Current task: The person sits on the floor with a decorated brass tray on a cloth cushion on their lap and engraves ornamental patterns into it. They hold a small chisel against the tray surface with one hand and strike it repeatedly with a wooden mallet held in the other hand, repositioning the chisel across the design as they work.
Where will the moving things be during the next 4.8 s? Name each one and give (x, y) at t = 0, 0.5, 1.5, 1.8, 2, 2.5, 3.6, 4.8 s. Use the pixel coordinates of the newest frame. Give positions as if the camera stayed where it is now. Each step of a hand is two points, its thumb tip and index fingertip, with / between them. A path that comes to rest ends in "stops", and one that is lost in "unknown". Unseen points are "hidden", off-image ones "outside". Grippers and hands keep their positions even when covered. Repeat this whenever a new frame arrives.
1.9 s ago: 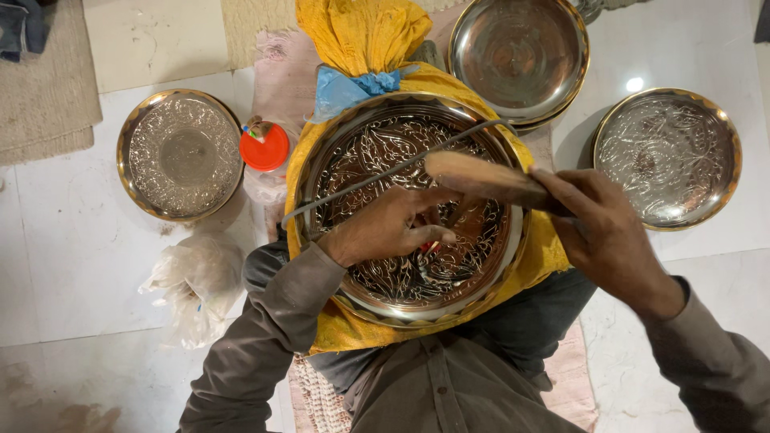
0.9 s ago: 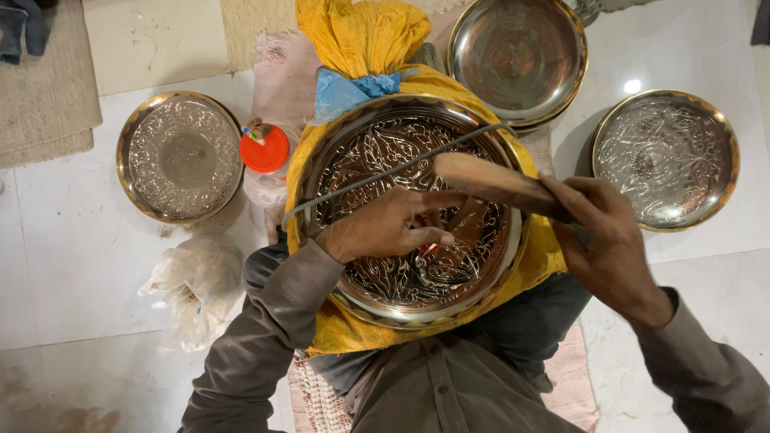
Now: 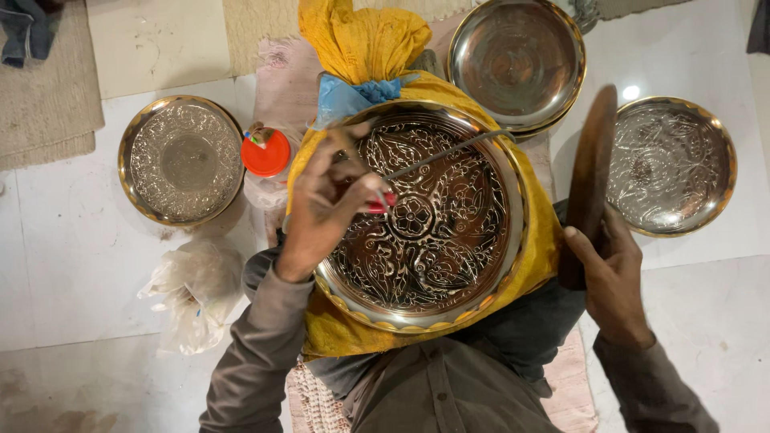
wooden mallet: (590, 186) (537, 187) (514, 143) (469, 179) (481, 179) (496, 189) (532, 172) (530, 191)
small chisel: (359, 162) (437, 225) (437, 217) (441, 220) (443, 217) (443, 215) (413, 186) (447, 199)
left hand: (373, 183)/(358, 133) (438, 248)/(450, 206) (437, 240)/(443, 199) (440, 243)/(448, 203) (443, 240)/(444, 200) (443, 239)/(449, 197) (420, 214)/(424, 177) (445, 230)/(457, 180)
right hand: (571, 231)/(581, 197) (561, 240)/(573, 191) (529, 209)/(540, 150) (527, 219)/(510, 172) (534, 215)/(516, 168) (551, 228)/(535, 185) (550, 227)/(560, 177) (549, 250)/(560, 201)

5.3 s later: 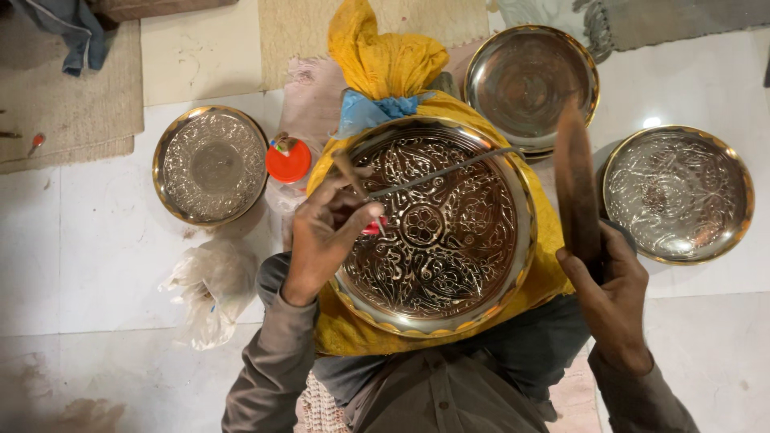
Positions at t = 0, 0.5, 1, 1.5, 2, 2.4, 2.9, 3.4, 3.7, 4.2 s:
wooden mallet: (577, 192) (546, 213) (519, 187) (492, 165) (477, 147) (458, 143) (422, 132) (362, 121) (340, 121) (360, 126)
small chisel: (359, 188) (385, 187) (388, 174) (390, 179) (365, 170) (380, 170) (363, 174) stops
left hand: (378, 211)/(369, 173) (398, 215)/(393, 183) (400, 199)/(396, 170) (400, 201)/(392, 171) (384, 187)/(372, 162) (392, 187)/(382, 168) (381, 186)/(360, 170) (383, 186)/(355, 161) (382, 185)/(356, 168) (385, 185)/(355, 161)
right hand: (564, 254)/(579, 220) (557, 265)/(576, 218) (540, 242)/(553, 190) (534, 215)/(531, 159) (515, 190)/(513, 133) (505, 185)/(497, 128) (498, 163)/(462, 106) (442, 131)/(383, 91) (419, 131)/(360, 91) (440, 119)/(376, 98)

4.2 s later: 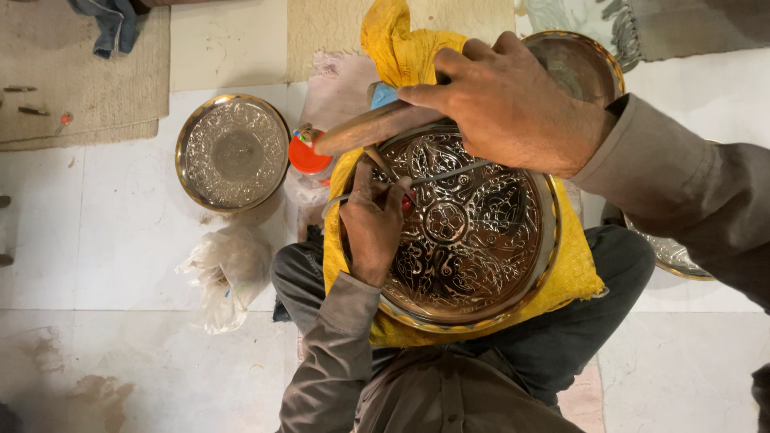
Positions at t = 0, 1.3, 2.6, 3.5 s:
wooden mallet: (387, 120) (390, 85) (427, 72) (438, 110)
small chisel: (386, 171) (392, 170) (398, 166) (407, 170)
left hand: (406, 182)/(377, 156) (409, 182)/(392, 167) (415, 185)/(398, 159) (419, 187)/(410, 159)
right hand: (467, 118)/(406, 93) (457, 123)/(427, 69) (476, 127)/(459, 70) (492, 142)/(470, 91)

